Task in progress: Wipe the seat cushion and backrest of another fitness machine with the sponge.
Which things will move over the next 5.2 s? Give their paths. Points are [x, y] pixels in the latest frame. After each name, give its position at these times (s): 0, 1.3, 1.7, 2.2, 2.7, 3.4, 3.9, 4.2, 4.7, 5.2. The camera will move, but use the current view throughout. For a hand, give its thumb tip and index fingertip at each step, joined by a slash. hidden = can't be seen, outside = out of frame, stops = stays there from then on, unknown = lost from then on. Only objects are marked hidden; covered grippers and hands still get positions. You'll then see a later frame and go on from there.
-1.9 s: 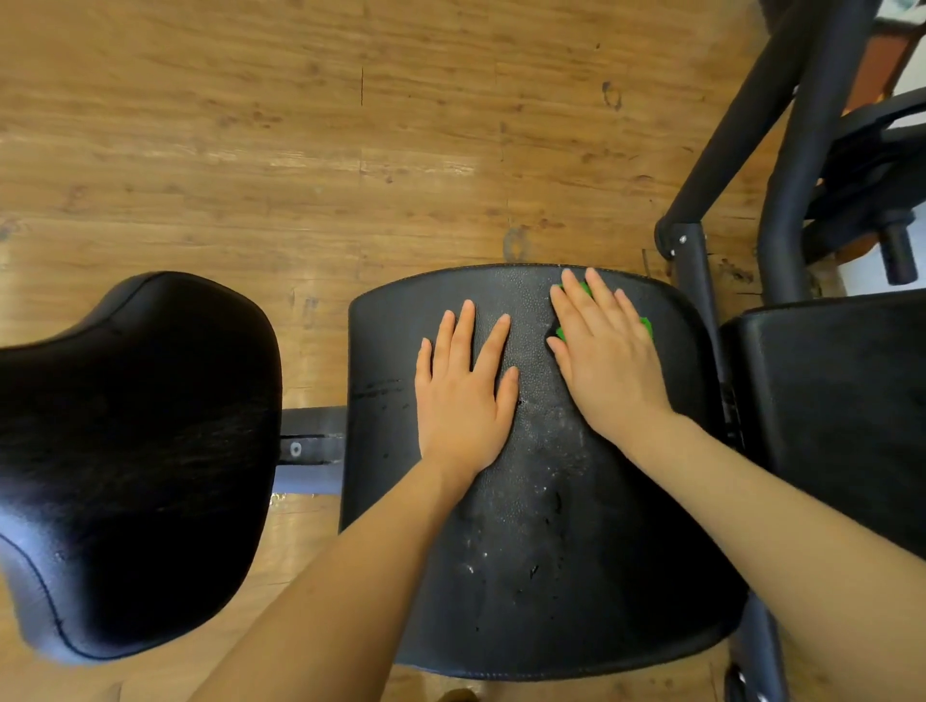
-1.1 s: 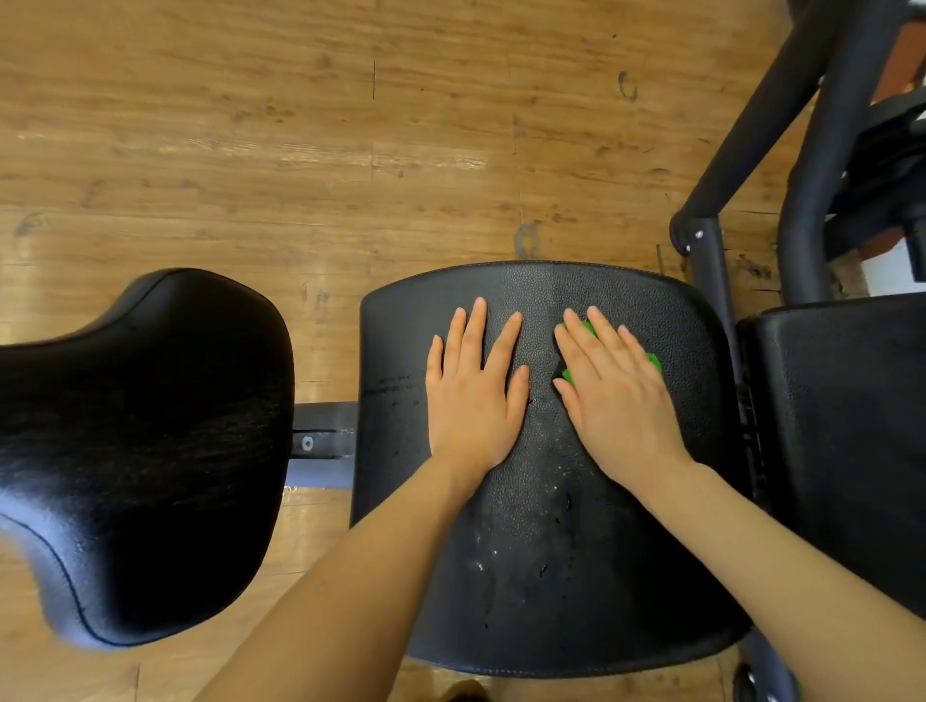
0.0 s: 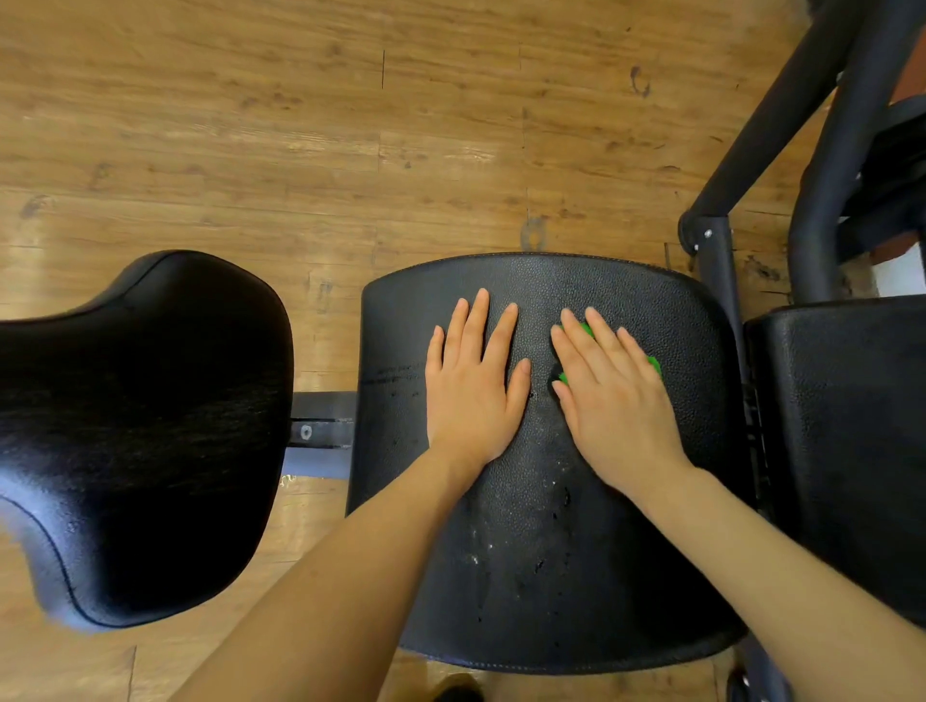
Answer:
small green sponge: [608, 360] [584, 323] [593, 380] [583, 340] [585, 420] [606, 413] [596, 316] [598, 350] [545, 353] [527, 356]
left hand: [519, 358]/[506, 309] [499, 415]/[485, 366] [498, 415]/[485, 366] [498, 417]/[485, 366] [497, 416]/[486, 367] [497, 416]/[485, 366] [498, 416]/[486, 367] [498, 417]/[485, 368] [439, 395]/[431, 344] [547, 346]/[514, 294]
right hand: [559, 372]/[564, 323] [540, 340]/[544, 288] [546, 396]/[560, 345] [535, 364]/[548, 312] [537, 436]/[549, 381] [564, 433]/[579, 378] [558, 330]/[563, 281] [559, 373]/[572, 323] [503, 368]/[520, 310] [614, 310]/[619, 271]

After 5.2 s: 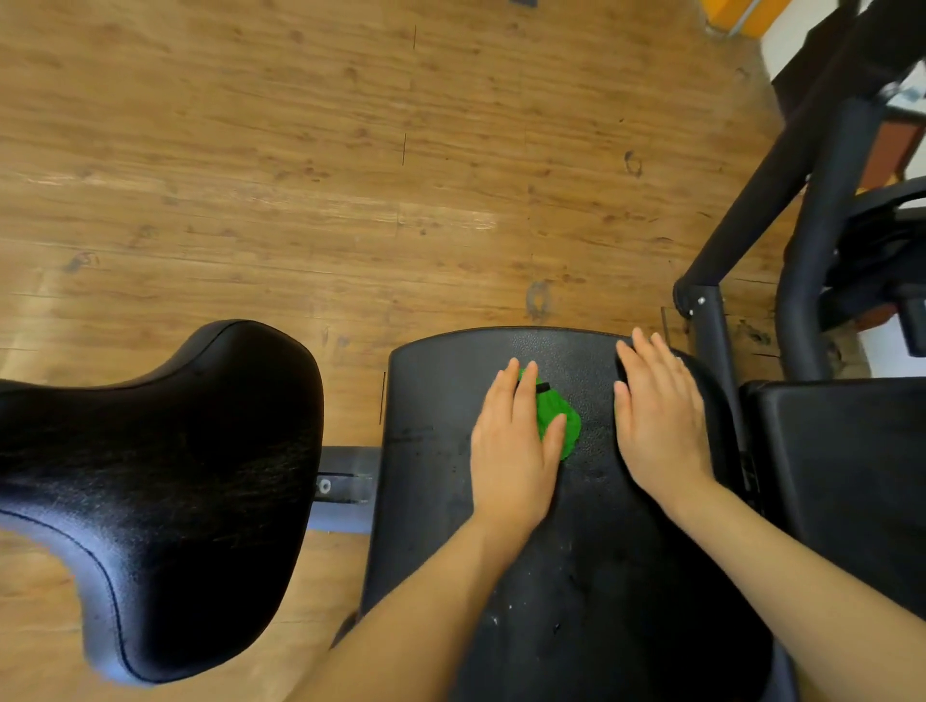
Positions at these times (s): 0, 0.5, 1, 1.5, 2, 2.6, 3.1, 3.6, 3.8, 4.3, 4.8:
small green sponge: [544, 421] [541, 380] [540, 364] [531, 354] [525, 333] [518, 335] [517, 392] [501, 338] [501, 346] [492, 382] [480, 374]
left hand: [562, 413]/[531, 364] [562, 386]/[542, 349] [562, 354]/[534, 350] [547, 362]/[543, 339] [548, 343]/[549, 324] [540, 338]/[539, 320] [538, 406]/[541, 378] [522, 343]/[522, 322] [521, 359]/[522, 335] [511, 385]/[514, 362] [500, 387]/[501, 360]
right hand: [621, 381]/[624, 346] [601, 382]/[607, 345] [600, 380]/[609, 342] [597, 381]/[601, 341] [595, 383]/[593, 344] [593, 384]/[590, 346] [584, 386]/[583, 352] stops

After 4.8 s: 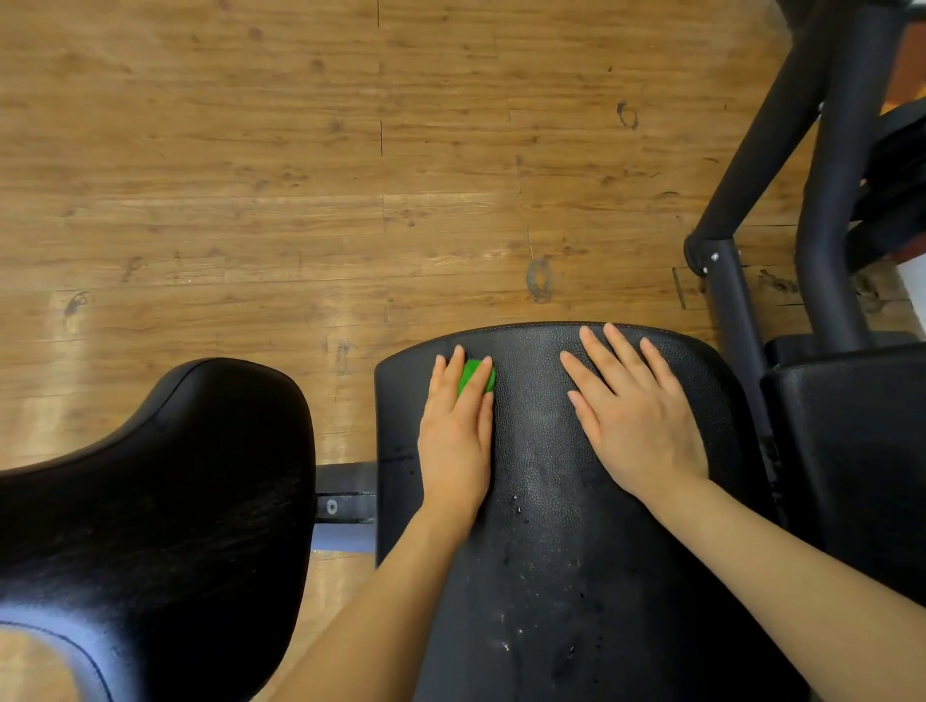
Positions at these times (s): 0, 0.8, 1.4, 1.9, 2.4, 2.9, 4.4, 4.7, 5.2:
small green sponge: [466, 384] [443, 357] [441, 407] [435, 387] [413, 379] [405, 420] [430, 431] [505, 444] [536, 504]
left hand: [487, 396]/[488, 365] [462, 368]/[460, 336] [461, 408]/[457, 373] [451, 398]/[452, 363] [428, 383]/[429, 350] [424, 430]/[421, 391] [452, 441]/[446, 402] [529, 454]/[522, 409] [556, 523]/[556, 483]
right hand: [578, 386]/[576, 347] [574, 390]/[574, 348] [574, 392]/[574, 348] [574, 391]/[575, 349] [575, 391]/[574, 349] [574, 390]/[574, 348] [589, 399]/[587, 359] [617, 472]/[611, 422] [617, 474]/[608, 424]

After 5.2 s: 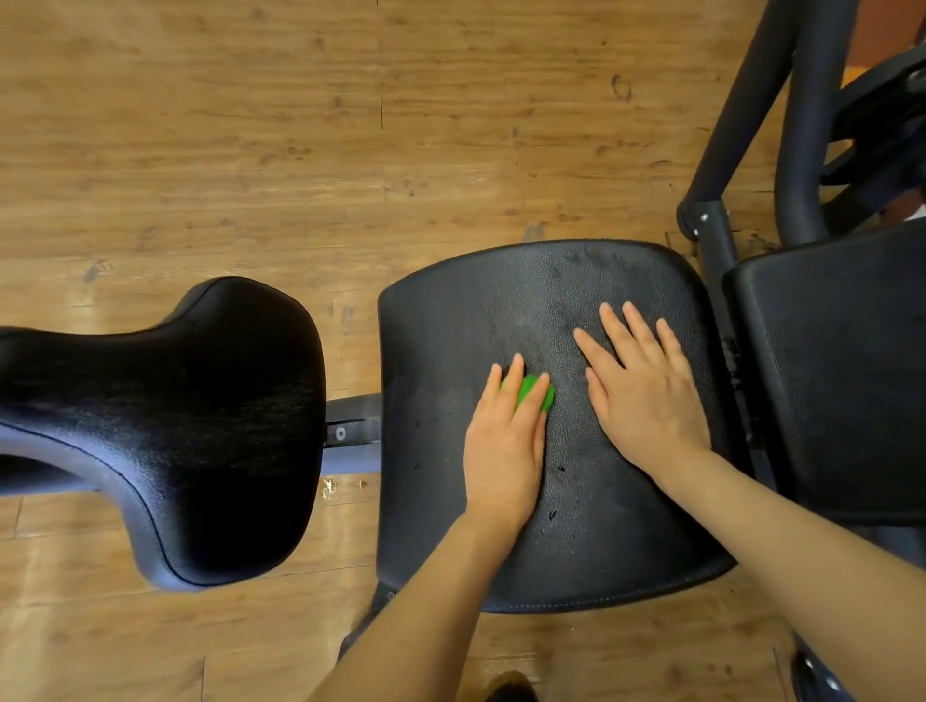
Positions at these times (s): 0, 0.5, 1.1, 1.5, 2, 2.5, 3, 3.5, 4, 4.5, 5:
small green sponge: [524, 398] [511, 347] [506, 389] [494, 350] [485, 378] [477, 381] [459, 355] [456, 408] [446, 350] [442, 402] [425, 357]
left hand: [540, 410]/[542, 383] [529, 351]/[530, 327] [521, 393]/[522, 364] [511, 361]/[510, 334] [501, 380]/[501, 350] [493, 394]/[495, 362] [474, 361]/[475, 330] [472, 415]/[472, 384] [460, 357]/[459, 325] [456, 405]/[453, 373] [439, 366]/[435, 333]

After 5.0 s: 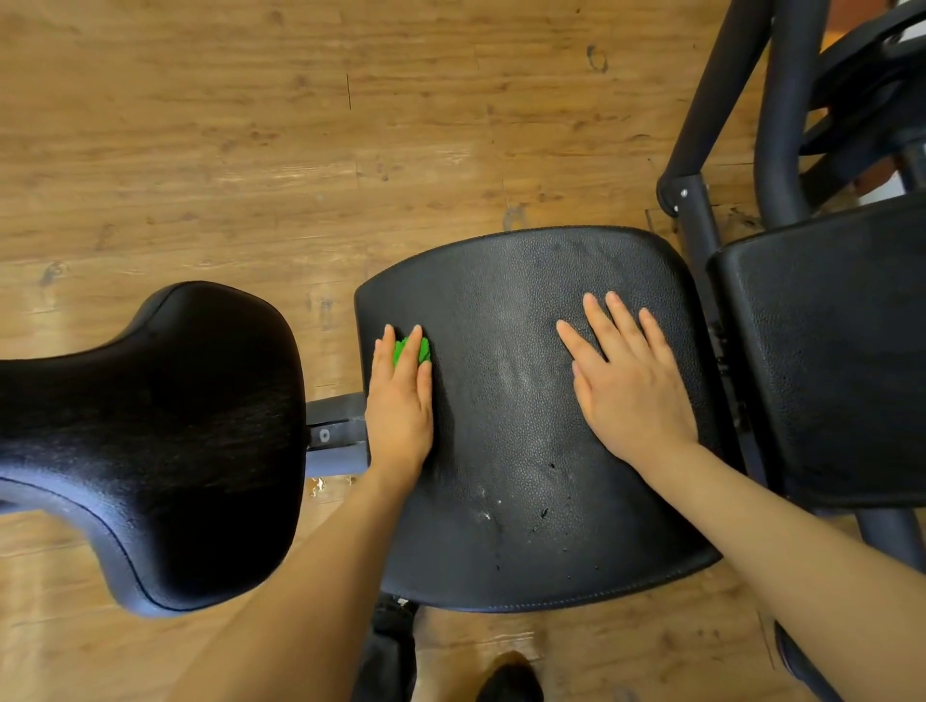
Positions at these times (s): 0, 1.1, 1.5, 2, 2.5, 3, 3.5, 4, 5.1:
small green sponge: [407, 356] [388, 397] [381, 365] [368, 415] [507, 389] [554, 444] [547, 444] [555, 473] [535, 432]
left hand: [421, 364]/[415, 330] [405, 404]/[398, 368] [398, 369]/[395, 329] [381, 416]/[373, 381] [526, 405]/[525, 361] [574, 467]/[573, 425] [569, 452]/[562, 409] [575, 489]/[574, 448] [554, 441]/[550, 403]
right hand: [583, 362]/[571, 319] [583, 362]/[571, 318] [583, 363]/[572, 318] [584, 362]/[572, 320] [622, 416]/[609, 373] [623, 422]/[612, 378] [619, 420]/[610, 377] [620, 421]/[611, 376] [617, 426]/[597, 382]

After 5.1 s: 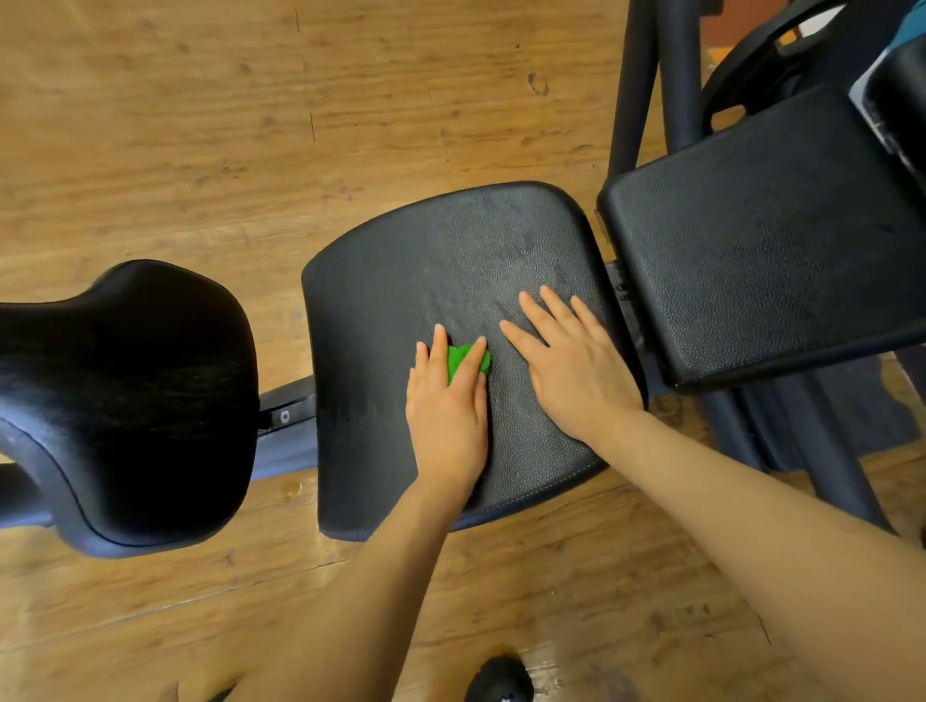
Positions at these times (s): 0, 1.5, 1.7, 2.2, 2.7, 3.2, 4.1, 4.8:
small green sponge: [460, 366] [434, 403] [421, 369] [417, 402] [397, 363] [392, 431] [384, 424] [366, 412]
left hand: [475, 368]/[475, 341] [449, 412]/[450, 380] [436, 373]/[436, 343] [431, 411]/[434, 381] [415, 370]/[413, 337] [408, 438]/[412, 405] [396, 429]/[396, 397] [382, 421]/[378, 385]
right hand: [536, 356]/[513, 317] [520, 353]/[511, 323] [514, 355]/[505, 326] stops

